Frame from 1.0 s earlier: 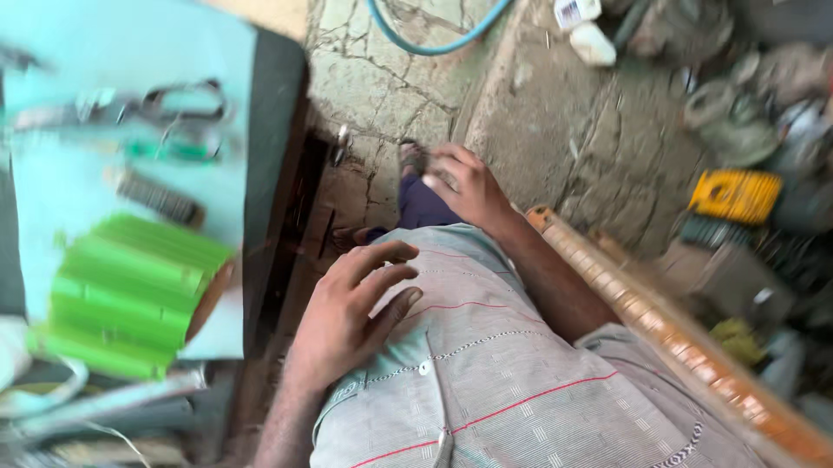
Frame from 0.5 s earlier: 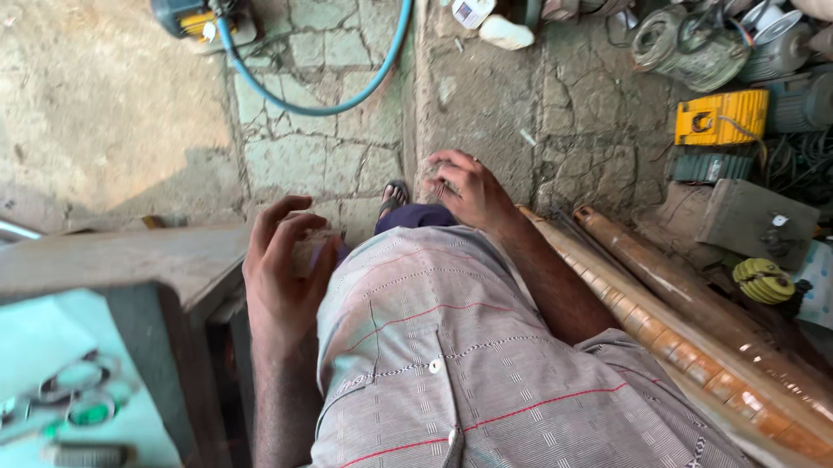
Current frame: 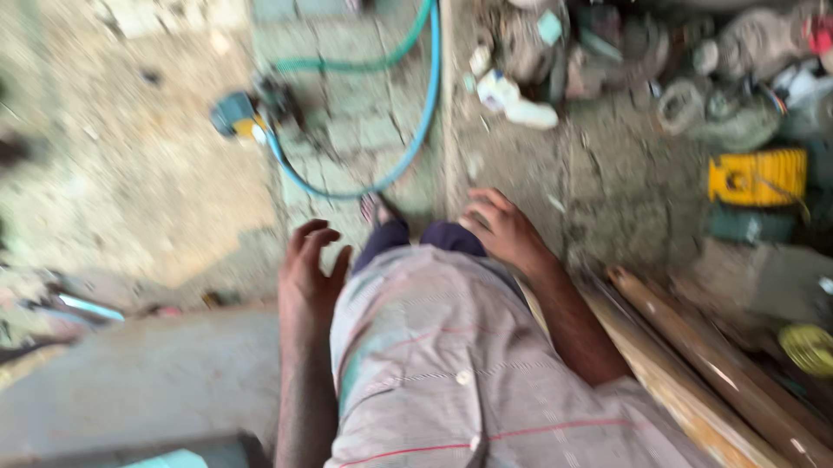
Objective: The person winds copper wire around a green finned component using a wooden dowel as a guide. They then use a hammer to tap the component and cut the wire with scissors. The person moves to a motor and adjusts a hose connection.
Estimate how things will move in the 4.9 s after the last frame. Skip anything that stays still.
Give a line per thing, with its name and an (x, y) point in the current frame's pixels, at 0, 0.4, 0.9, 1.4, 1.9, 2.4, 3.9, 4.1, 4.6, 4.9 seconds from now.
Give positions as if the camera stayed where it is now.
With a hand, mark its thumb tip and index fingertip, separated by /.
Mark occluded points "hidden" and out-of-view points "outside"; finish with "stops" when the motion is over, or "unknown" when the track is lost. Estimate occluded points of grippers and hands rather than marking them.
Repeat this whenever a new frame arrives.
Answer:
left hand: (347, 249)/(333, 236) (341, 88)/(330, 73) outside outside outside outside outside outside outside outside
right hand: (461, 223)/(468, 215) (478, 111)/(485, 106) outside outside outside outside outside outside outside outside

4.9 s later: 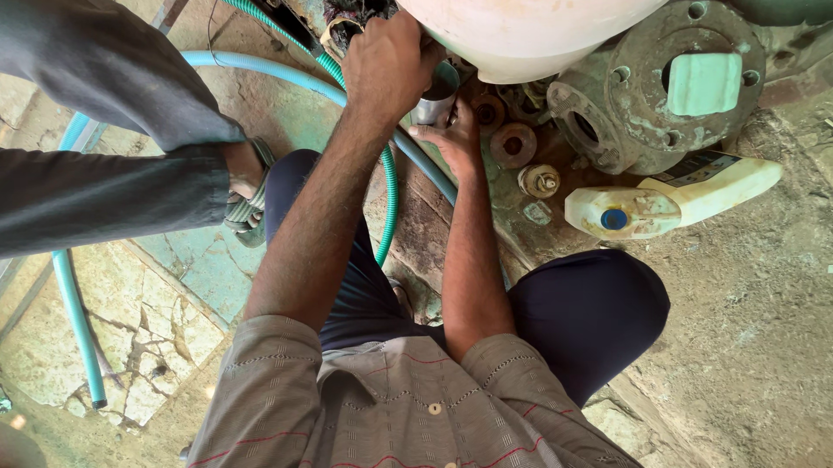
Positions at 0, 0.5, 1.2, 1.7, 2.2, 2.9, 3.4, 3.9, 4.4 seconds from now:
stainless steel tumbler: (439, 94) (437, 101) (432, 101) (435, 102) (426, 84) (448, 83) (429, 101) (437, 110) (408, 134)
left hand: (444, 51)/(412, 37) (441, 55)/(407, 41) (435, 49)/(410, 38) (439, 51)/(411, 40) (417, 33)/(397, 26) (450, 35)/(419, 29) (411, 44)/(401, 39) (417, 100)/(418, 115) unknown
right hand: (411, 134)/(434, 95) (411, 138)/(439, 98) (405, 136)/(431, 96) (407, 137)/(436, 95) (401, 123)/(426, 85) (420, 116)/(440, 79) (412, 119)/(437, 87) (413, 140)/(438, 100) (384, 167)/(419, 111)

